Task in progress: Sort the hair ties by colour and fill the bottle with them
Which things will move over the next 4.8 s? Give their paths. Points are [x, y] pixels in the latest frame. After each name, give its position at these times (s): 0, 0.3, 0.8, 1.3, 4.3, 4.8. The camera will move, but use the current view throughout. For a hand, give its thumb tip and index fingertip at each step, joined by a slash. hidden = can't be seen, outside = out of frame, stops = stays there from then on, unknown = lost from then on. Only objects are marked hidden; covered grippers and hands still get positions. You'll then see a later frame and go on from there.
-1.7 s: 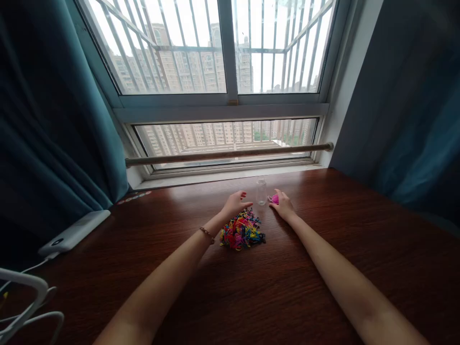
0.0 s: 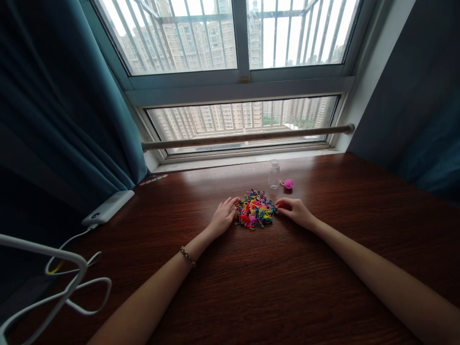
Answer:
black hair tie: [275, 206] [277, 203] [277, 203] [272, 217] [265, 245] [265, 245]

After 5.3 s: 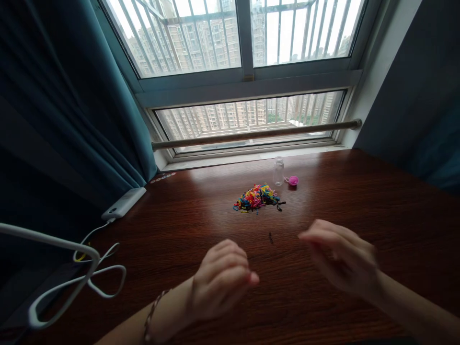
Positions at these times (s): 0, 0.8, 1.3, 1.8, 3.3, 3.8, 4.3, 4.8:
black hair tie: [282, 202] [282, 202] [265, 236] stops
black hair tie: hidden hidden hidden [248, 217] [256, 241] stops
left hand: [240, 285]/[243, 283] [246, 211]/[247, 208] [247, 210]/[247, 211] [248, 219]/[247, 221] [256, 231]/[256, 230] [235, 203]/[235, 202] [236, 206]/[241, 203] [237, 207]/[241, 202]

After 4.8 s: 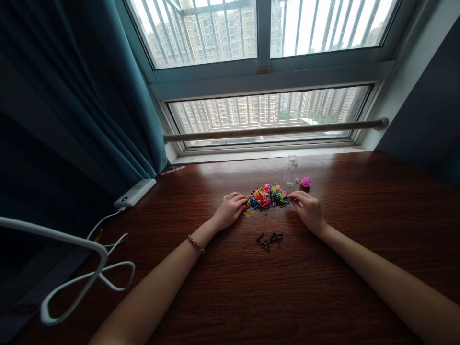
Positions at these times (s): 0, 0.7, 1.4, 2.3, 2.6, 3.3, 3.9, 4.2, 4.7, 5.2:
left hand: [246, 206]/[250, 201] [239, 200]/[239, 199] [237, 198]/[237, 196] [257, 221]/[263, 214] [259, 222]/[266, 211] [258, 223]/[262, 217] [250, 210]/[254, 206] [249, 206]/[253, 197] [248, 203]/[251, 194] [246, 212]/[255, 211]
right hand: [292, 200]/[288, 199] [288, 202]/[285, 203] [275, 225]/[273, 225] [286, 209]/[278, 205] [282, 210]/[279, 205] [284, 210]/[278, 212] [276, 210]/[269, 207] [273, 206]/[268, 196] [283, 198]/[278, 194] [276, 221]/[274, 218]

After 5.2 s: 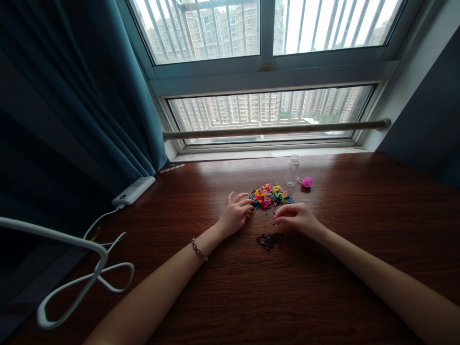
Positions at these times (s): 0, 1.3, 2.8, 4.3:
left hand: [247, 211]/[256, 211] [248, 206]/[251, 205] [253, 215]/[257, 214] [245, 206]/[249, 204]
right hand: [277, 221]/[275, 219] [272, 192]/[267, 191] [270, 205]/[269, 207] [266, 221]/[264, 219]

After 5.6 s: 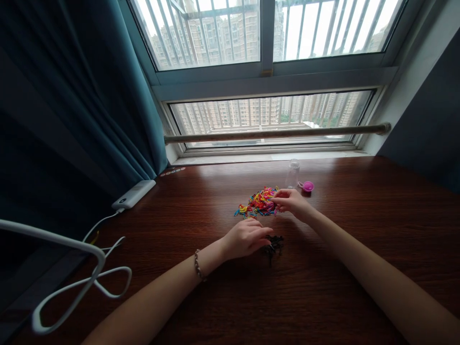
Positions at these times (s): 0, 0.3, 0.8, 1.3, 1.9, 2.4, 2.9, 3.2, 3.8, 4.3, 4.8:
left hand: [266, 240]/[272, 233] [245, 198]/[248, 197] [249, 200]/[255, 199] [250, 203]/[256, 200] [247, 199]/[246, 199] [252, 202]/[255, 201] [251, 203]/[256, 198] [253, 206]/[259, 200] [252, 204]/[257, 201] [244, 198]/[245, 197] [242, 197]/[240, 198]
right hand: [270, 201]/[273, 202] [263, 213]/[263, 215] [270, 202]/[263, 201] [265, 211]/[265, 211] [282, 187]/[282, 192] [280, 208]/[280, 208] [283, 198]/[284, 196] [280, 207]/[278, 205] [279, 194]/[280, 194] stops

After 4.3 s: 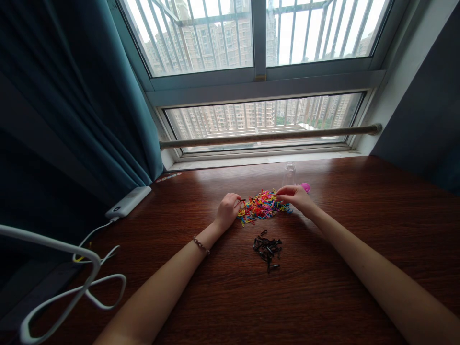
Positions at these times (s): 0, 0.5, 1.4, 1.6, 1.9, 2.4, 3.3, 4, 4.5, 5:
black hair tie: [243, 201] [238, 199] [240, 200] [257, 217] [268, 231] hidden hidden hidden hidden hidden
left hand: [241, 202]/[243, 201] [240, 202]/[238, 202] [240, 198]/[240, 200] [255, 216]/[256, 217] [260, 239]/[267, 240] [251, 217]/[252, 217] [269, 235]/[272, 236] [251, 208]/[256, 197] [249, 207]/[254, 205] [245, 202]/[249, 201]
right hand: [277, 197]/[276, 196] [277, 197]/[275, 196] [277, 208]/[275, 210] [278, 203]/[277, 204] [283, 196]/[279, 196] [276, 213]/[275, 213] [282, 189]/[282, 190] [269, 205]/[269, 206] [283, 189]/[285, 203] [285, 204]/[283, 202]

